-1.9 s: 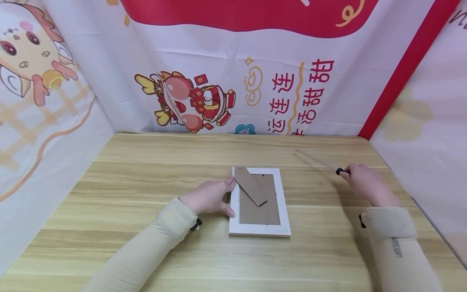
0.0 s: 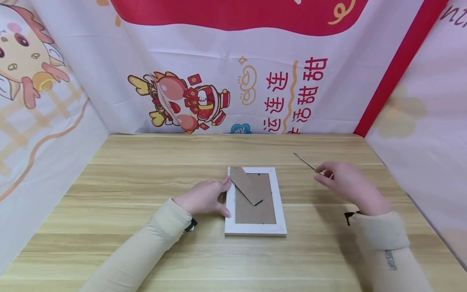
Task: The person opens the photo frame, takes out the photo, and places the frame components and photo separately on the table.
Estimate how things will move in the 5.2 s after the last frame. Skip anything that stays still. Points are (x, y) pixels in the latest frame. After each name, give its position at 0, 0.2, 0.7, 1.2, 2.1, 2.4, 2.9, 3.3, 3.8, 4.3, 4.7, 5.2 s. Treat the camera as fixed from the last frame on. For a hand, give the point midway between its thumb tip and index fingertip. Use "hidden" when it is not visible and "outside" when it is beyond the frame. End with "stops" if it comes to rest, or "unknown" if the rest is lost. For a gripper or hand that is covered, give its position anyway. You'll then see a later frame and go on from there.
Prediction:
black and yellow screwdriver: (315, 170) (315, 170) (315, 170) (315, 170) (315, 170) (315, 170) (315, 170) (315, 170) (315, 170) (315, 170) (315, 170) (331, 181)
white photo frame: (255, 201) (255, 201) (255, 201) (254, 201) (253, 192) (256, 186) (263, 198) (265, 202) (265, 206) stops
brown backing board with stand: (254, 199) (254, 199) (254, 199) (254, 198) (252, 189) (256, 183) (262, 196) (264, 201) (263, 204) stops
right hand: (310, 177) (296, 187) (279, 226) (278, 234) (284, 202) (288, 182) (286, 179) (284, 180) (282, 184) (305, 172) (332, 174) (335, 188)

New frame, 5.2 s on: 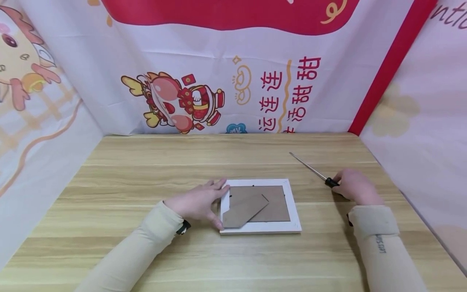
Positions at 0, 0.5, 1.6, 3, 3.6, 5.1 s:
black and yellow screwdriver: (325, 179) (317, 159) (272, 184) (238, 174) (217, 167) (241, 174)
right hand: (329, 186) (325, 168) (288, 191) (279, 187) (235, 167) (293, 181)

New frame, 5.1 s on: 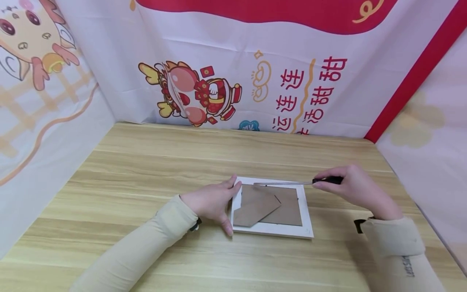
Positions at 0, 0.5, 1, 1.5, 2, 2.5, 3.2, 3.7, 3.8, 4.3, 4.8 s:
black and yellow screwdriver: (306, 182) (304, 190) (296, 192) (291, 179) (256, 163) (237, 166) (246, 163) (243, 163) (242, 163) (237, 165) (241, 165)
right hand: (310, 185) (306, 190) (298, 193) (292, 175) (248, 146) (224, 148) (240, 142) (235, 143) (234, 144) (223, 147) (226, 147)

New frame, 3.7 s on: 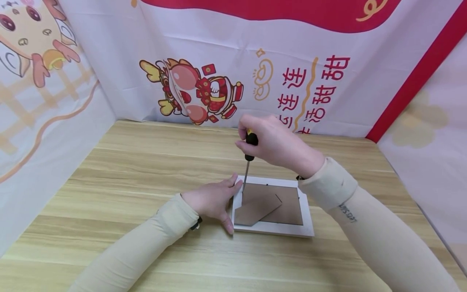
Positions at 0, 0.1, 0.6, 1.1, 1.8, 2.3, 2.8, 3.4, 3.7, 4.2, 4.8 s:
black and yellow screwdriver: (248, 162) (248, 162) (242, 164) (246, 164) (301, 149) (344, 158) (363, 163) (356, 183) (357, 183) (408, 203) (408, 203)
right hand: (237, 142) (236, 143) (225, 145) (228, 146) (290, 139) (337, 152) (360, 160) (346, 188) (346, 187) (322, 187) (293, 206)

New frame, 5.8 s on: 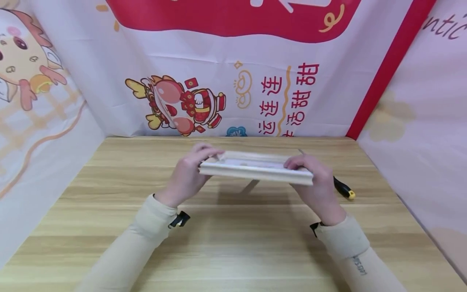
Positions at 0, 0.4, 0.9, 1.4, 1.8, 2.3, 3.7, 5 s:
white photo frame: (255, 168) (257, 170) (251, 169) (246, 169) (247, 179) (246, 186) (275, 182) (280, 154)
white photo with deer drawing: (254, 164) (257, 168) (250, 169) (245, 169) (246, 178) (245, 194) stops
clear cover sheet: hidden (257, 168) (250, 169) (245, 169) (246, 178) (243, 193) stops
left hand: (219, 159) (214, 154) (217, 159) (214, 160) (217, 169) (218, 177) (238, 191) (226, 185)
right hand: (283, 167) (283, 173) (281, 164) (274, 160) (271, 173) (269, 178) (298, 162) (271, 130)

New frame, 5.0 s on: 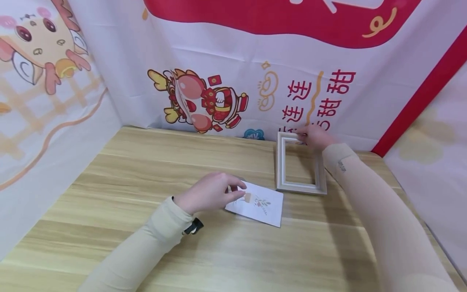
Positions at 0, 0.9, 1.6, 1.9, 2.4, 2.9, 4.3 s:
clear cover sheet: (256, 203) (256, 203) (256, 203) (256, 203) (263, 205) (260, 208) (200, 163)
left hand: (242, 193) (242, 197) (249, 208) (256, 207) (257, 208) (257, 210) (207, 153)
right hand: (292, 136) (296, 142) (304, 183) (303, 189) (300, 191) (300, 192) (277, 219)

